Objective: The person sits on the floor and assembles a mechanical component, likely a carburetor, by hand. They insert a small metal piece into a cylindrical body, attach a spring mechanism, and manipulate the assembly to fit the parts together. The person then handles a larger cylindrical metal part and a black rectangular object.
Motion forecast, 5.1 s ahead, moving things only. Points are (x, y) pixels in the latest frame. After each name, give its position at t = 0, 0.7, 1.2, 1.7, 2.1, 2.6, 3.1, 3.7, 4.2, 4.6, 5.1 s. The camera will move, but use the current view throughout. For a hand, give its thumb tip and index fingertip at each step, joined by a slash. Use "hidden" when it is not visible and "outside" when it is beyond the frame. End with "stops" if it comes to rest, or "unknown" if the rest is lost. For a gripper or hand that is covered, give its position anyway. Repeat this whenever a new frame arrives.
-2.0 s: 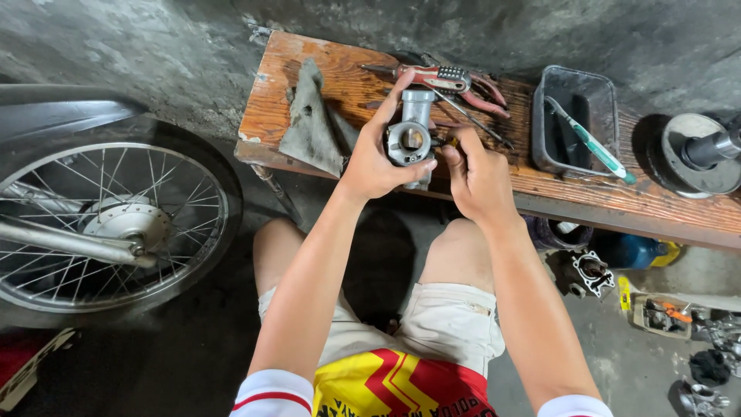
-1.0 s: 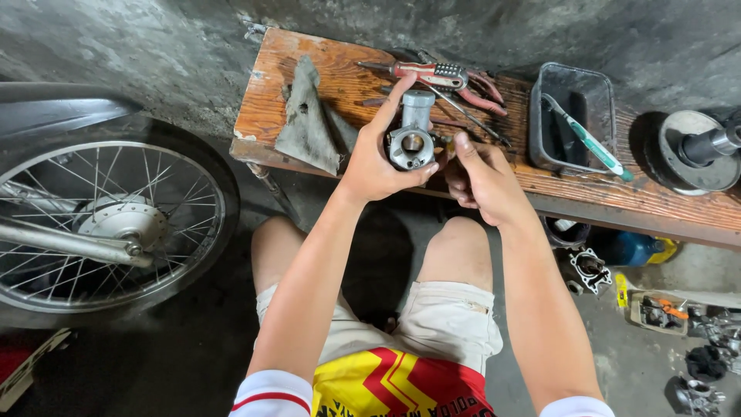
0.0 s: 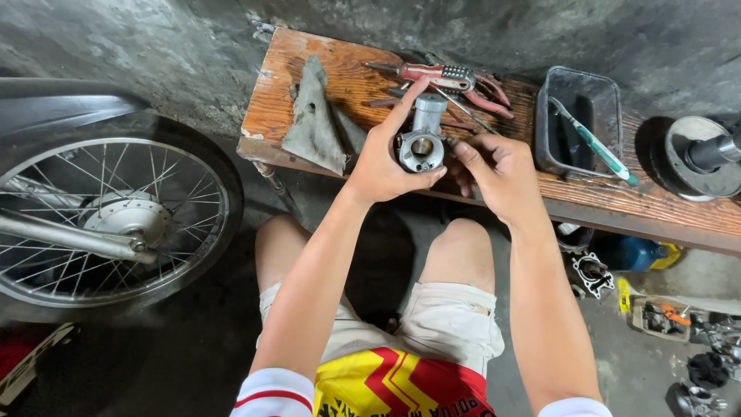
silver carburetor: (423, 141) (424, 140) (422, 140) (423, 140) (422, 139) (422, 140) (424, 139) (434, 141) (437, 142) stops
yellow-headed screw with spring: (449, 141) (456, 142) (450, 140) (450, 140) (453, 145) (453, 146) (456, 142) (459, 146) (461, 150) stops
left hand: (438, 175)/(424, 82) (440, 173)/(425, 81) (439, 172)/(425, 82) (438, 172)/(424, 82) (437, 172)/(425, 80) (437, 172)/(425, 82) (438, 172)/(427, 80) (453, 171)/(436, 81) (455, 171)/(440, 80) (454, 175)/(441, 85) (455, 177)/(443, 88)
right hand: (461, 147)/(458, 163) (458, 154)/(454, 148) (462, 145)/(455, 163) (463, 144)/(457, 165) (454, 159)/(454, 143) (456, 159)/(456, 143) (461, 154)/(455, 145) (470, 147)/(458, 158) (467, 155)/(458, 150) (466, 161)/(466, 145) (462, 161)/(467, 142)

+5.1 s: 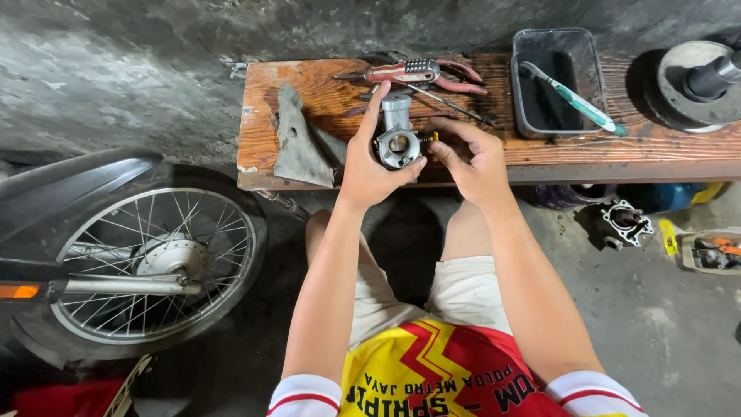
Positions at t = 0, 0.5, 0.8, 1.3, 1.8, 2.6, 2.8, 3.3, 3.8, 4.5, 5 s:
left hand: (424, 161)/(386, 82) (427, 162)/(387, 83) (426, 165)/(387, 87) (427, 163)/(390, 85) (424, 159)/(386, 80) (424, 157)/(386, 80) (424, 157)/(386, 82) (424, 159)/(386, 84) (423, 160)/(386, 84) (426, 168)/(391, 92) (425, 169)/(397, 93)
right hand: (432, 144)/(433, 124) (430, 151)/(430, 138) (437, 144)/(433, 136) (434, 144)/(429, 138) (437, 141)/(432, 135) (432, 142)/(434, 121) (438, 137)/(435, 124) (433, 145)/(432, 134) (437, 135)/(431, 135) (436, 143)/(432, 151) (442, 132)/(439, 151)

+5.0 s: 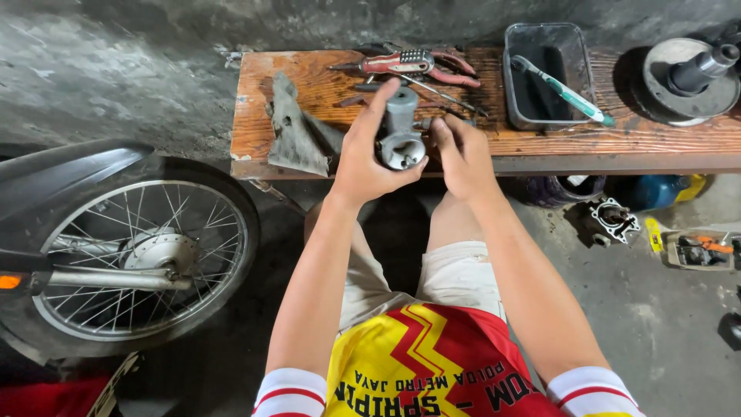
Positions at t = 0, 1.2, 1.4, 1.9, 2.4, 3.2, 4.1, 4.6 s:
right hand: (438, 125)/(434, 145) (439, 123)/(446, 163) (440, 129)/(434, 151) (438, 131)/(436, 167) (444, 135)/(444, 159) (441, 137)/(435, 149) (440, 146)/(438, 146) (447, 132)/(449, 159)

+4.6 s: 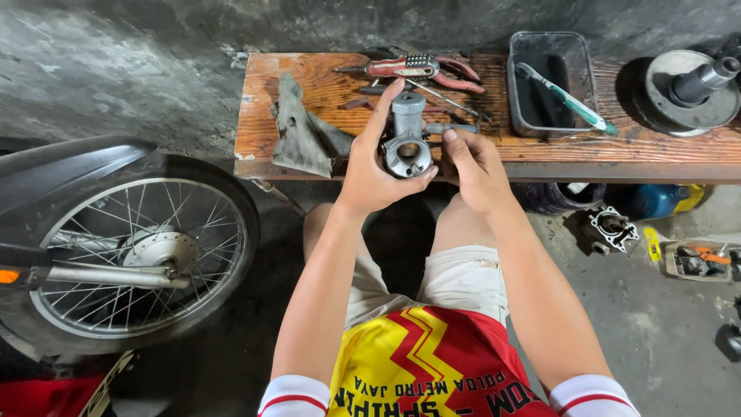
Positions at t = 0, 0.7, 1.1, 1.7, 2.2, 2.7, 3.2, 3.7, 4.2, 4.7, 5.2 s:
silver carburetor: (408, 142) (409, 142) (409, 136) (426, 129) (421, 132) (421, 137) (424, 137) stops
yellow-headed screw with spring: hidden hidden (451, 131) (452, 95) (427, 95) (425, 101) (430, 100) (439, 100) (440, 99) (433, 98) (430, 99)
left hand: (431, 173)/(401, 85) (432, 173)/(402, 84) (438, 165)/(397, 80) (422, 134)/(385, 92) (422, 138)/(384, 123) (417, 148)/(384, 117) (418, 145)/(384, 109) (420, 146)/(387, 105) (427, 146)/(391, 102) (412, 143)/(388, 104) (416, 140)/(391, 111)
right hand: (452, 135)/(453, 161) (450, 139)/(454, 158) (451, 145)/(442, 136) (464, 134)/(449, 115) (456, 120)/(440, 109) (453, 125)/(443, 118) (460, 121)/(441, 116) (468, 125)/(444, 113) (467, 125)/(446, 116) (461, 125)/(443, 117) (464, 123)/(440, 123)

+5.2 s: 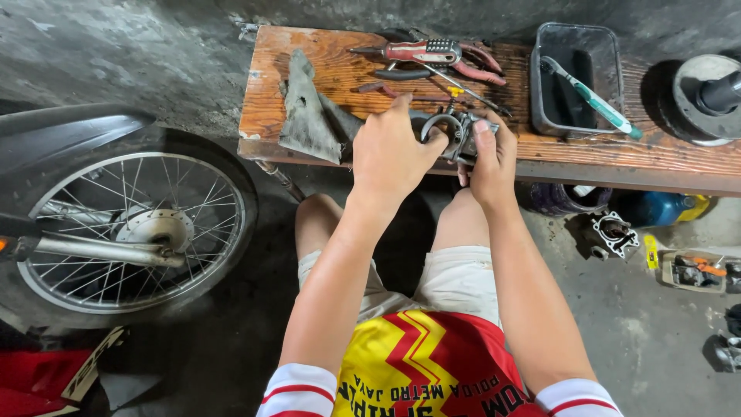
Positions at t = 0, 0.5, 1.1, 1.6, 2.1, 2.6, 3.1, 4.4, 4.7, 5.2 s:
silver carburetor: (446, 133) (442, 131) (448, 133) (448, 133) (448, 133) (455, 127) (457, 127) (439, 119) (465, 107) (461, 109)
yellow-headed screw with spring: (454, 94) (456, 94) (461, 99) (463, 100) (457, 102) (451, 112) (454, 109) (478, 108) (505, 100) (504, 103)
grey rag: (310, 116) (310, 116) (310, 116) (310, 116) (310, 116) (310, 116) (310, 116) (310, 116) (321, 110) (356, 99)
left hand: (436, 135)/(410, 102) (429, 139)/(413, 95) (437, 139)/(415, 99) (432, 142)/(417, 87) (446, 153)/(413, 100) (465, 130)/(468, 86) (460, 119)/(457, 102) (464, 135)/(429, 63) (330, 88)/(275, 56) (388, 97)/(377, 82)
right hand: (487, 123)/(460, 120) (483, 128)/(472, 114) (475, 138)/(474, 111) (479, 138)/(472, 111) (485, 136)/(477, 112) (450, 151)/(471, 113) (445, 155)/(467, 118) (442, 155)/(465, 105) (473, 134)/(484, 104) (456, 137)/(480, 100)

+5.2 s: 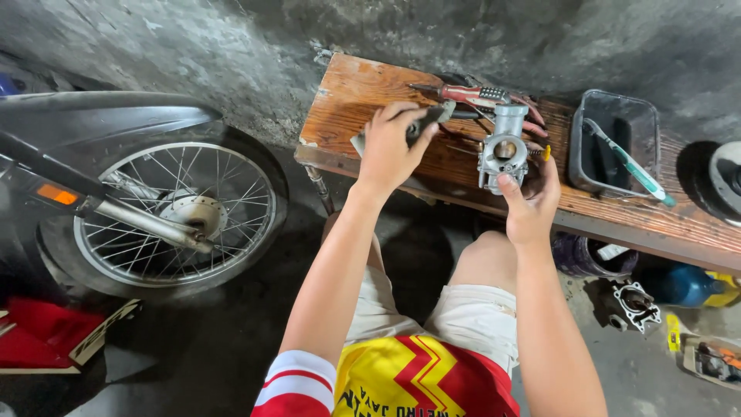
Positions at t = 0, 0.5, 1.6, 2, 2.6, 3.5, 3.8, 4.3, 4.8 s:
silver carburetor: (505, 151) (399, 67) (336, 42) (341, 44) (338, 44) (350, 39) stops
yellow-headed screw with spring: (544, 152) (441, 74) hidden hidden hidden (382, 47) stops
grey rag: (405, 127) (378, 153) (378, 153) (378, 153) (378, 153) (363, 91) (344, 96) (352, 119) (352, 119)
left hand: (437, 130)/(428, 115) (371, 102)/(358, 65) (343, 97)/(315, 53) (348, 95)/(310, 44) (349, 102)/(316, 50) (366, 93)/(346, 69) (368, 104)/(361, 102) (633, 147)/(640, 124) outside
right hand: (495, 175)/(522, 146) (387, 99)/(424, 64) (328, 70)/(354, 39) (331, 71)/(358, 35) (342, 74)/(364, 31) (382, 91)/(390, 80) (395, 134)/(389, 119) (624, 153)/(635, 128) outside

